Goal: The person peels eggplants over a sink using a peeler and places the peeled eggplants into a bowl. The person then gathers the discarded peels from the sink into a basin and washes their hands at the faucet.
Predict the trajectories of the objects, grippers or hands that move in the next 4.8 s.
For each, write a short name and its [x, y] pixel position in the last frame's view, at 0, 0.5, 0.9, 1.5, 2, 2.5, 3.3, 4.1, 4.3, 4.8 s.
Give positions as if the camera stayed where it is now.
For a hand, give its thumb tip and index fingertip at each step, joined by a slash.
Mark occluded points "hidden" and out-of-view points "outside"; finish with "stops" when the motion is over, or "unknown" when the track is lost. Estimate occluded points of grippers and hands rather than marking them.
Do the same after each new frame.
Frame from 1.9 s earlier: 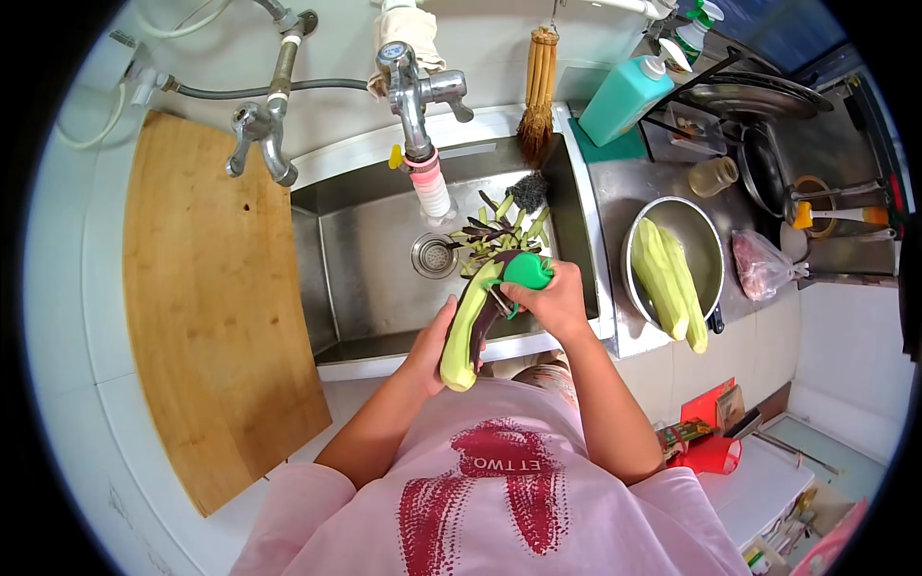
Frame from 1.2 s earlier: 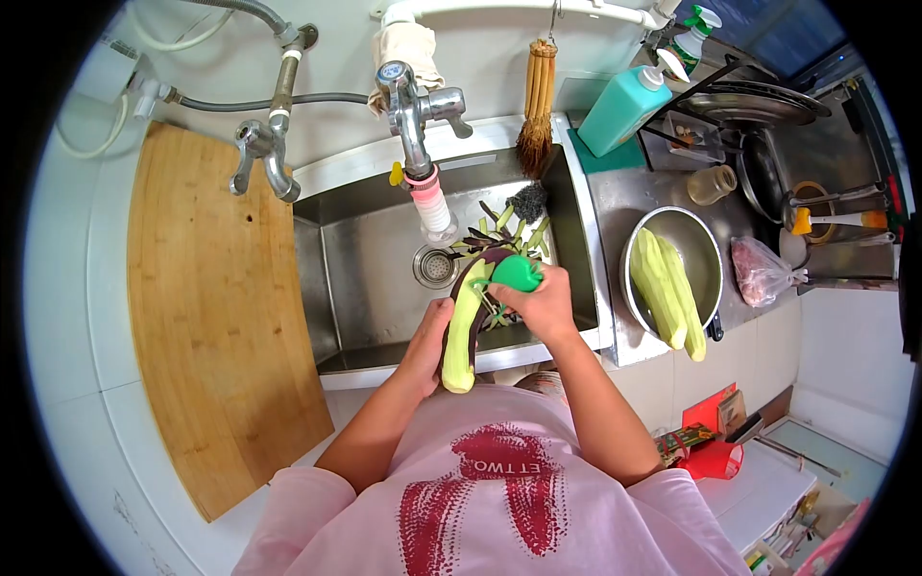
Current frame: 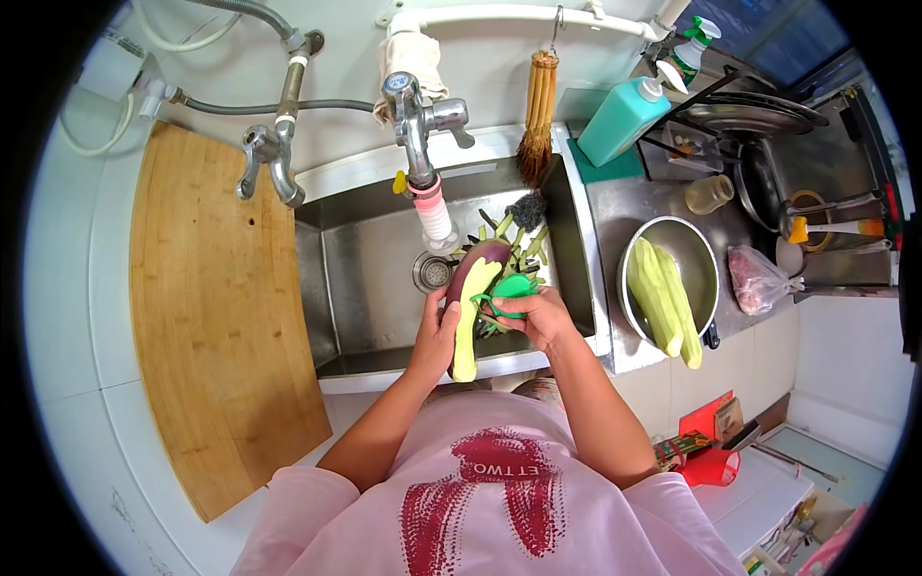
long eggplant: [467, 305] [445, 303] [462, 305] [478, 302] [488, 295] [477, 287] [478, 286] [487, 302] [488, 312] [476, 318]
green peeler: [507, 294] [526, 293] [534, 283] [542, 282] [538, 291] [548, 292] [551, 283] [504, 316] [519, 295] [549, 253]
left hand: [456, 303]/[453, 289] [422, 299]/[440, 300] [445, 302]/[471, 309] [480, 302]/[495, 305] [485, 295]/[508, 304] [475, 287]/[496, 295] [469, 282]/[494, 293] [467, 287]/[503, 300] [472, 298]/[498, 318] [454, 304]/[476, 321]
right hand: [497, 300]/[499, 291] [524, 294]/[525, 280] [528, 292]/[529, 277] [527, 284]/[533, 281] [527, 296]/[534, 288] [535, 296]/[539, 286] [536, 285]/[540, 282] [491, 332]/[493, 321] [506, 313]/[507, 303] [538, 256]/[550, 250]

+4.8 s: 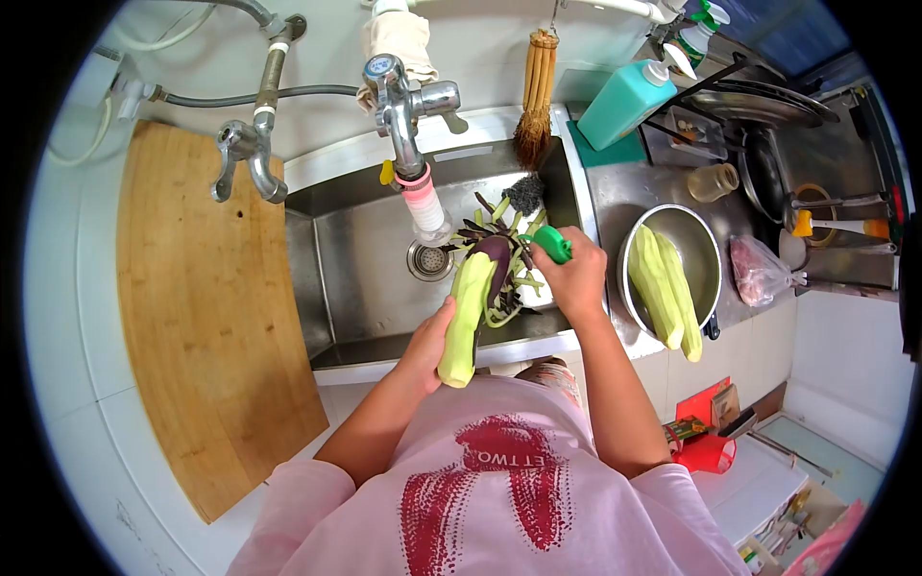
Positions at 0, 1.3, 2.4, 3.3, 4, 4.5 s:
green peeler: [547, 243] [531, 261] [484, 334] [532, 259] [520, 283] [497, 306]
left hand: [448, 295]/[472, 312] [452, 296]/[478, 310] [452, 283]/[496, 305] [451, 310]/[476, 332] [436, 285]/[467, 298] [438, 282]/[465, 288]
right hand: [536, 246]/[549, 240] [519, 268]/[528, 260] [468, 357]/[472, 346] [519, 265]/[534, 259] [510, 286]/[511, 282] [487, 312]/[491, 309]

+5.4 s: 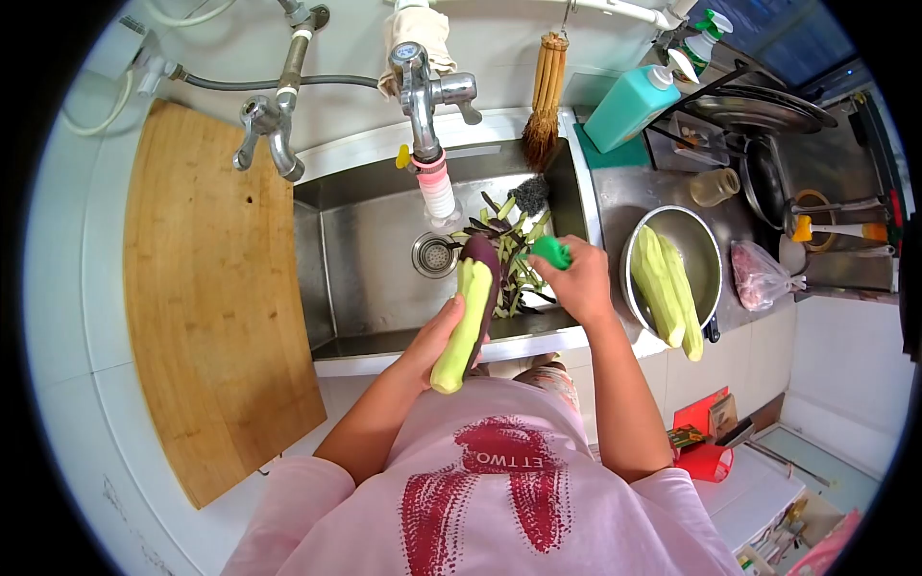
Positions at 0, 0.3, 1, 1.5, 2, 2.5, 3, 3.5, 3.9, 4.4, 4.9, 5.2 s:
long eggplant: [471, 314] [466, 305] [469, 301] [466, 315] [460, 298] [474, 305] [464, 290] [467, 288] [469, 294] [471, 303] [473, 295] [474, 296]
green peeler: [549, 252] [510, 297] [486, 319] [516, 265] [514, 265] [537, 234] [523, 281] [523, 289] [495, 305] [516, 271] [540, 250] [528, 269]
left hand: [458, 297]/[486, 316] [456, 286]/[486, 306] [464, 283]/[493, 301] [457, 291]/[485, 307] [446, 277]/[476, 297] [459, 283]/[484, 303] [459, 269]/[485, 282] [457, 263]/[483, 271] [463, 270]/[494, 276] [465, 276]/[494, 293] [461, 274]/[489, 290] [461, 270]/[493, 286]
right hand: [538, 256]/[547, 250] [496, 304]/[498, 299] [473, 332]/[475, 325] [503, 275]/[510, 272] [500, 271]/[503, 268] [518, 247]/[523, 242] [518, 269]/[511, 270] [516, 283]/[510, 279] [477, 321]/[481, 312] [502, 278]/[509, 275] [535, 238]/[530, 239] [521, 261]/[518, 257]

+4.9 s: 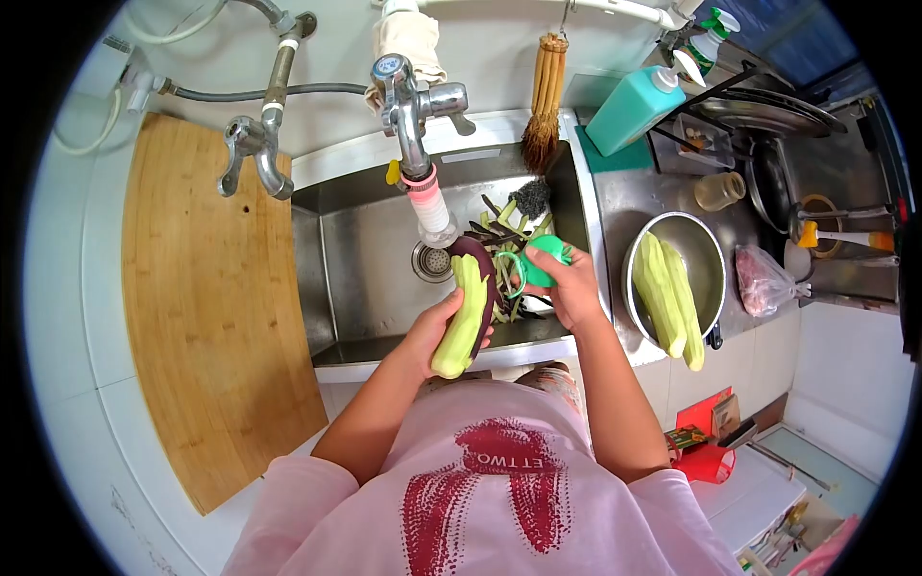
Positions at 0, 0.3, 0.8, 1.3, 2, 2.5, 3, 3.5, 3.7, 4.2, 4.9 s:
long eggplant: [470, 307] [471, 307] [460, 306] [466, 312] [468, 322] [462, 313] [466, 310] [466, 310] [465, 315] [458, 319] [464, 334]
green peeler: [537, 262] [525, 281] [490, 319] [488, 319] [519, 278] [500, 297] [517, 293] [509, 308] [525, 295] [498, 325] [511, 299]
right hand: [532, 250]/[528, 250] [518, 273]/[515, 268] [475, 330]/[479, 323] [474, 327]/[477, 322] [503, 278]/[508, 274] [486, 304]/[490, 298] [508, 284]/[505, 279] [499, 304]/[491, 297] [517, 290]/[513, 286] [487, 323]/[490, 324] [499, 296]/[500, 291]

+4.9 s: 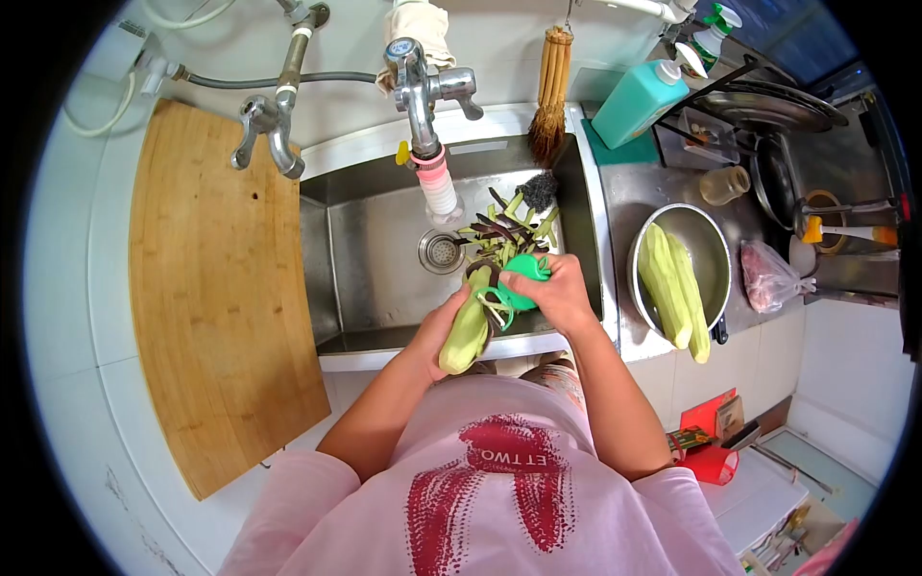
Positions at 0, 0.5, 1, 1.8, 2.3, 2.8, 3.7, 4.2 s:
long eggplant: [470, 318] [470, 308] [473, 309] [462, 305] [461, 313] [459, 302] [469, 309] [479, 313]
green peeler: [517, 282] [539, 253] [548, 257] [490, 306] [520, 255] [526, 270] [520, 267] [550, 249]
left hand: [464, 283]/[489, 301] [456, 283]/[483, 307] [458, 282]/[485, 303] [454, 276]/[482, 275] [453, 280]/[493, 300] [447, 275]/[480, 293] [451, 279]/[489, 300] [461, 288]/[492, 308]
right hand: [505, 279]/[506, 275] [526, 247]/[530, 248] [534, 249]/[536, 251] [473, 306]/[475, 301] [507, 250]/[509, 250] [518, 260]/[519, 261] [510, 260]/[513, 260] [537, 246]/[539, 245]

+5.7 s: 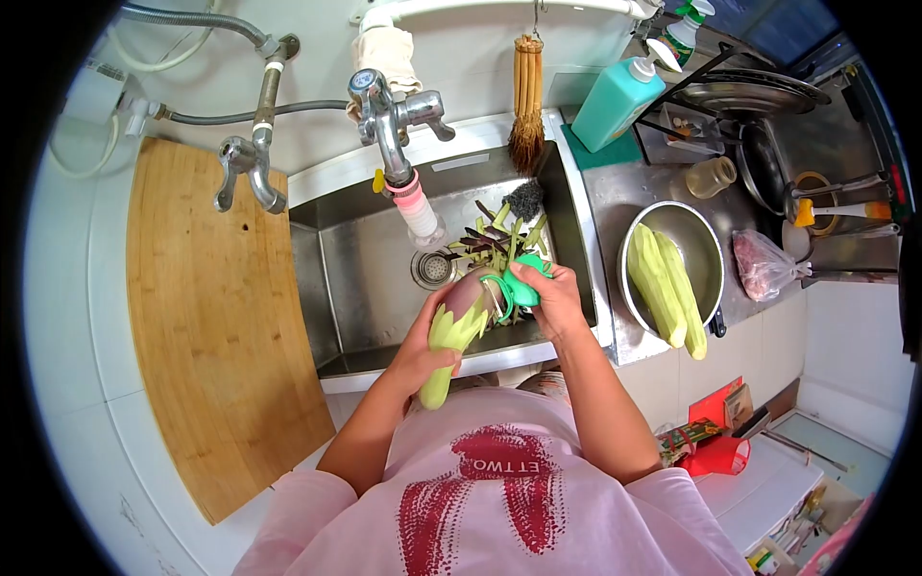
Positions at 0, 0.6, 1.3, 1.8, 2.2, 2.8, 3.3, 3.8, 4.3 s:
long eggplant: [452, 334] [440, 325] [442, 335] [441, 334] [440, 344] [440, 343] [437, 344] [434, 341] [457, 338]
green peeler: [521, 282] [534, 267] [526, 280] [534, 280] [533, 284] [519, 291] [539, 276] stops
left hand: [458, 358]/[454, 285] [438, 338]/[442, 283] [451, 344]/[444, 293] [443, 334]/[446, 300] [441, 346]/[447, 294] [435, 329]/[454, 297] [442, 320]/[453, 301] [436, 311]/[450, 298] [458, 307]/[466, 285]
right hand: [516, 265]/[515, 264] [519, 265]/[528, 266] [517, 266]/[521, 265] [525, 266]/[525, 268] [525, 268]/[526, 270] [512, 278]/[513, 278] [531, 264]/[533, 268] [535, 265]/[538, 269] [528, 273]/[538, 274]

